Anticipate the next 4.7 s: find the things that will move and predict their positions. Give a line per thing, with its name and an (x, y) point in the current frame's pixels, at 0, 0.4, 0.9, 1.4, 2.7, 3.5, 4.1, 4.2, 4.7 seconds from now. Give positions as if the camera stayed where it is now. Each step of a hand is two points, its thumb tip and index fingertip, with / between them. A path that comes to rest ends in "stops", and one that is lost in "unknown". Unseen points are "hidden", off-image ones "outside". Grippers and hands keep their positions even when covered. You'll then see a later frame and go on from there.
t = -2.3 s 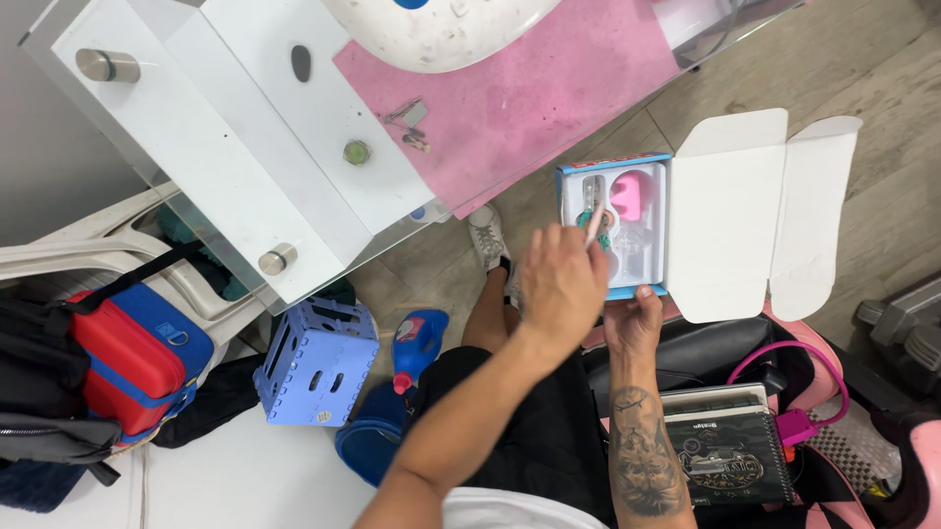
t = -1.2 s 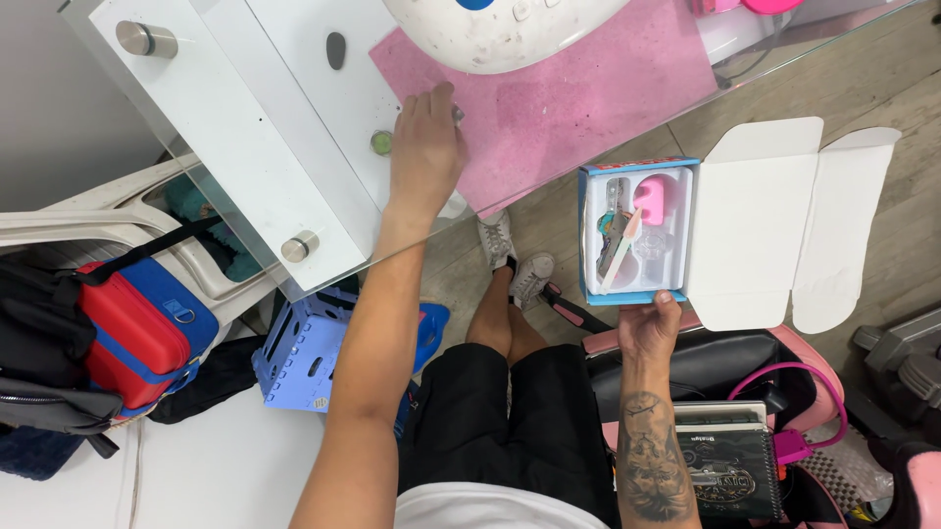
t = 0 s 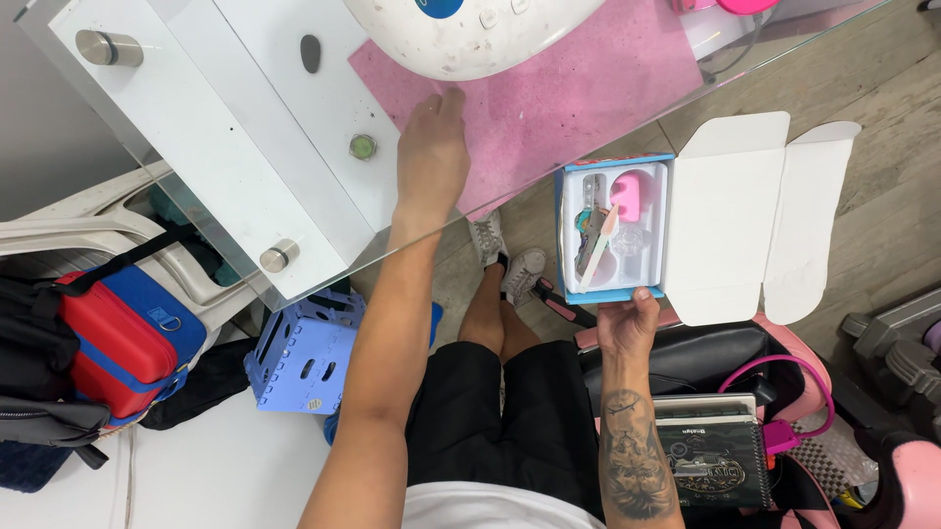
blue cardboard box with white lid: (647, 229) (640, 230) (655, 230) (657, 223) (682, 228) (653, 221) (665, 226) (662, 223) (668, 229)
bunch of small nail tool bits: (440, 96) (484, 150) (608, 220) (624, 220) stops
small metal drill bit: hidden hidden (464, 167) (473, 167) (439, 115) (615, 211) hidden hidden hidden
left hand: (439, 133)/(459, 110) (501, 147)/(500, 139) (631, 238)/(624, 213) (466, 172)/(460, 147) (432, 121)/(425, 131) (609, 213)/(598, 216) (331, 77)/(291, 37) (327, 87)/(312, 41) (390, 163)/(322, 150)
right hand: (637, 288)/(641, 250) (635, 285)/(641, 250) (647, 280)/(654, 256) (647, 278)/(657, 245) (669, 290)/(675, 247) (642, 277)/(652, 245) (652, 287)/(665, 241) (651, 286)/(660, 242) (661, 290)/(668, 251)

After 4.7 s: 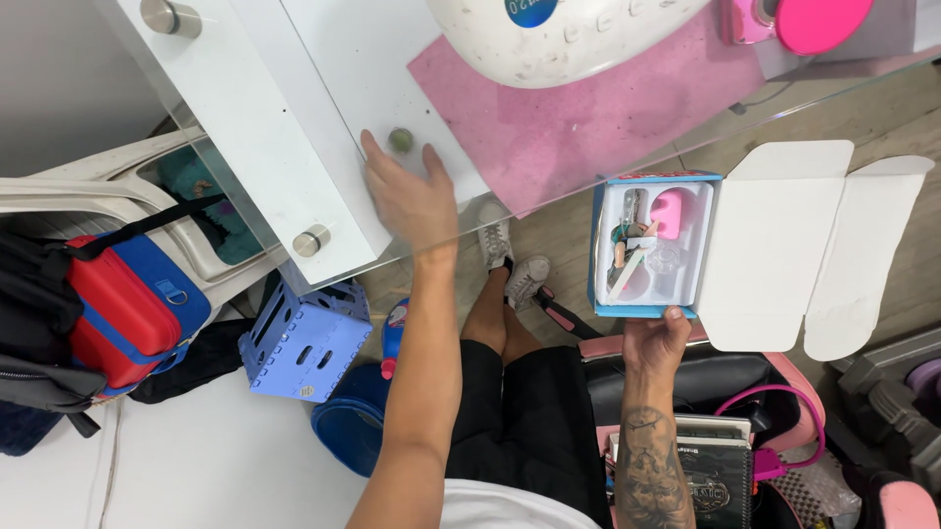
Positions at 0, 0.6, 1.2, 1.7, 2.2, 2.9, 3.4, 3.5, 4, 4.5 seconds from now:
blue cardboard box with white lid: (685, 247) (719, 276) outside outside outside outside outside outside outside outside
small green-lidded jar: (400, 141) (715, 332) (880, 252) outside stops
left hand: (424, 154)/(360, 133) (711, 353)/(716, 314) outside outside unknown
right hand: (674, 306)/(683, 269) (697, 336)/(705, 319) (904, 449)/(930, 406) outside outside outside outside outside outside outside

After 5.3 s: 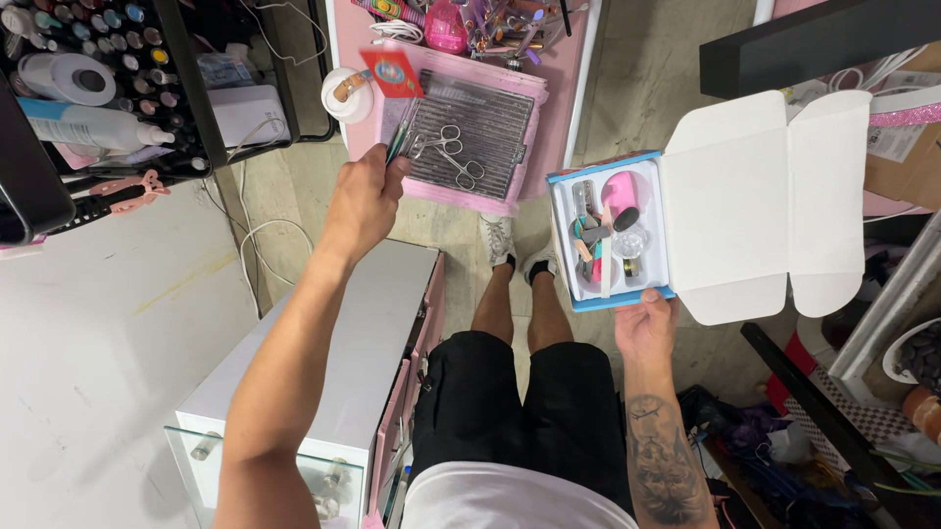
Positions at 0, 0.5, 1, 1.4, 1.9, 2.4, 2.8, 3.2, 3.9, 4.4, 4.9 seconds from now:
blue cardboard box with white lid: (647, 228) (626, 224) (643, 227) (650, 226) (637, 227) (616, 225) (617, 224) (618, 215) stops
bunch of iridescent metal manicure tools: (400, 135) (595, 278) (566, 236) stops
larger silver scissors: (440, 141) (440, 141) (440, 141) (440, 141) (439, 173) (434, 173) (439, 175) (472, 152) (614, 217) stops
small silver scissors: (463, 170) (463, 170) (463, 170) (463, 170) (463, 170) (463, 170) (463, 170) (463, 170) (463, 170) (440, 166) (487, 174)
left hand: (398, 162)/(390, 181) (576, 264)/(580, 255) (581, 231)/(599, 225) (436, 170)/(435, 144) (430, 177)/(429, 170) (425, 174)/(425, 168) (426, 168)/(427, 166) (435, 159)/(435, 163) (409, 166)/(413, 165) (400, 180)/(402, 177) (436, 207)/(437, 214)
right hand: (649, 287)/(661, 252) (635, 285)/(644, 253) (642, 288)/(651, 249) (654, 289)/(669, 241) (647, 288)/(659, 244) (634, 279)/(641, 240) (634, 277)/(642, 240) (629, 275)/(638, 242) (633, 273)/(644, 232) (632, 276)/(645, 234) (631, 279)/(639, 246)

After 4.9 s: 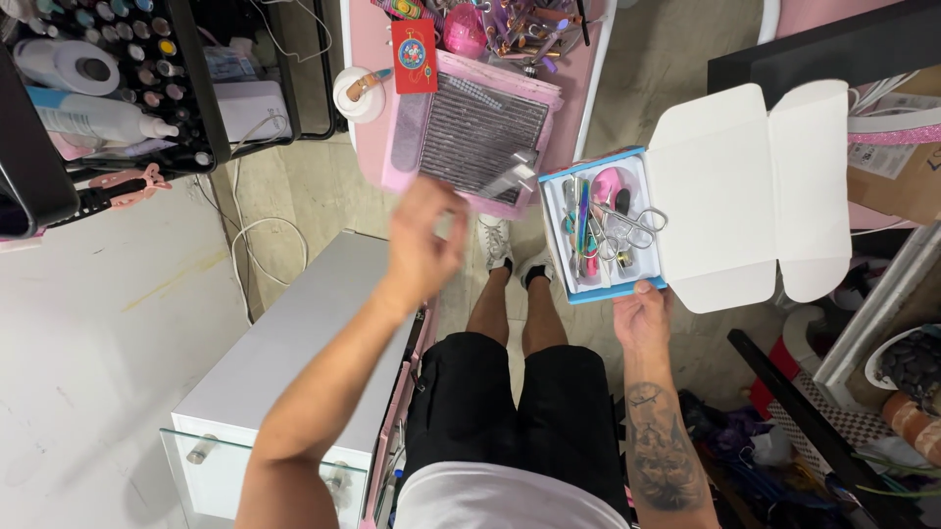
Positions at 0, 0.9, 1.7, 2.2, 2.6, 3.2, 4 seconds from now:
blue cardboard box with white lid: (635, 220) (625, 217) (541, 167) (535, 139) stops
translucent pink round cup: (463, 31) (470, 32) (522, 135) (518, 117) stops
small silver scissors: (510, 176) (602, 231) hidden hidden hidden hidden hidden
left hand: (463, 208)/(464, 215) (478, 55)/(471, 0) (525, 162)/(520, 106) (478, 158)/(429, 112) (446, 270)/(407, 245) outside outside
right hand: (642, 283)/(650, 251) (622, 276)/(633, 233) (542, 218)/(542, 201) (519, 222)/(547, 190) (601, 312)/(604, 294) (541, 333)/(475, 223) outside

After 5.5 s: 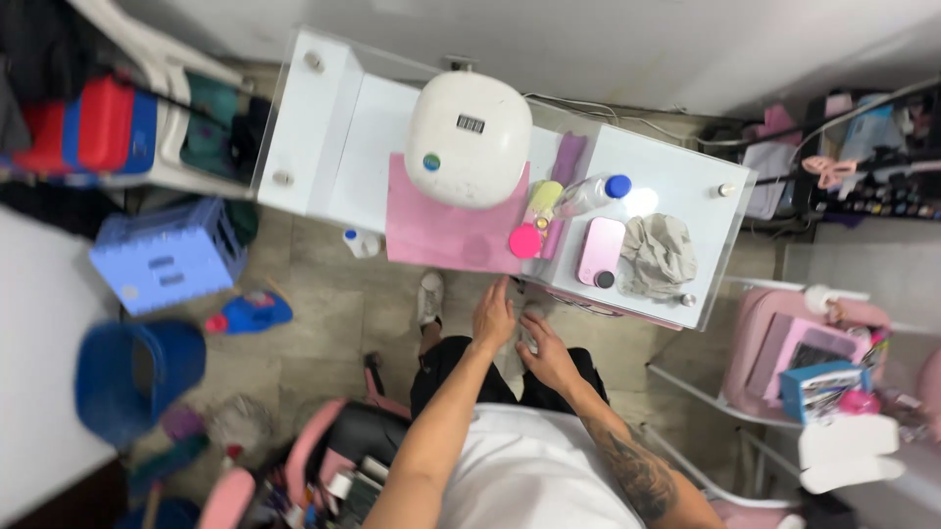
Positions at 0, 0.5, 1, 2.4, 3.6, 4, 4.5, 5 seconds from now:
green and pink nail drill: (543, 206) (543, 206) (541, 211) (496, 335) (560, 437) (509, 527) (440, 527) (364, 524)
translucent purple holder: (568, 157) (568, 157) (568, 157) (539, 198) (432, 434) outside outside outside
left hand: (508, 301)/(507, 275) (514, 242)/(515, 224) (506, 215)/(508, 229) (554, 218)/(535, 204) (451, 460)/(436, 465) outside outside outside
right hand: (517, 343)/(519, 317) (513, 272)/(544, 246) (505, 228)/(547, 223) (513, 358)/(503, 333) (619, 452)/(551, 413) outside outside/(424, 516) outside/(358, 515)

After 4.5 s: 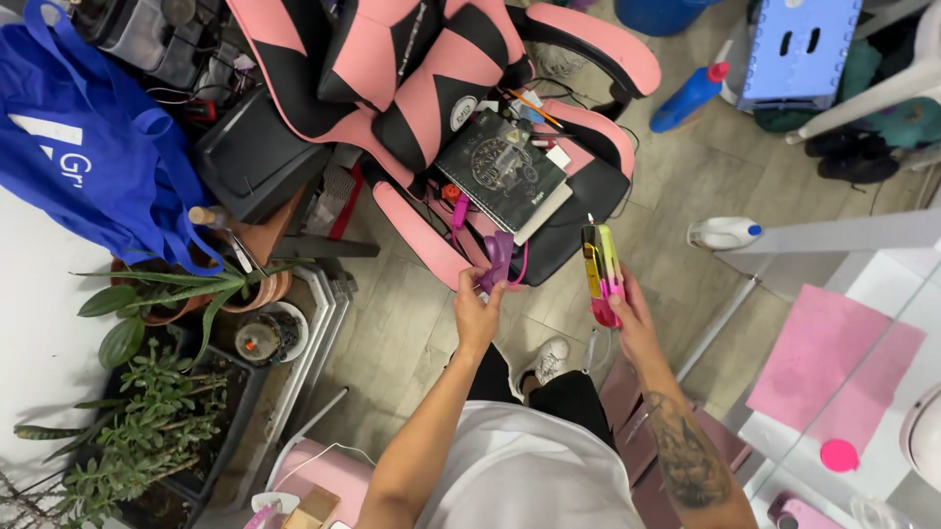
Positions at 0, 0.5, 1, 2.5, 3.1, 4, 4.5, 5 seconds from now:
green and pink nail drill: (601, 273) (522, 162) (516, 146) (528, 121) stops
translucent purple holder: (497, 260) (476, 161) (472, 152) hidden hidden (464, 143) stops
round hot pink compact mirror: (840, 456) (840, 456) (840, 456) (840, 456) (823, 444) (651, 289) (507, 150) (484, 146)
light pink device with black knob: (806, 516) (806, 516) (806, 516) (806, 516) (812, 520) (701, 358) (557, 191) (511, 171)
left hand: (504, 283)/(483, 272) (484, 178)/(469, 171) (482, 177)/(468, 163) (761, 470)/(781, 454) (786, 448)/(831, 454) (622, 283)/(657, 273) (482, 149)/(501, 130) (489, 148)/(483, 132)
right hand: (611, 293)/(620, 262) (516, 184)/(537, 163) (511, 171)/(534, 139) outside (786, 475)/outside (665, 361)/(726, 366) (535, 204)/(575, 186) (505, 197)/(527, 166)

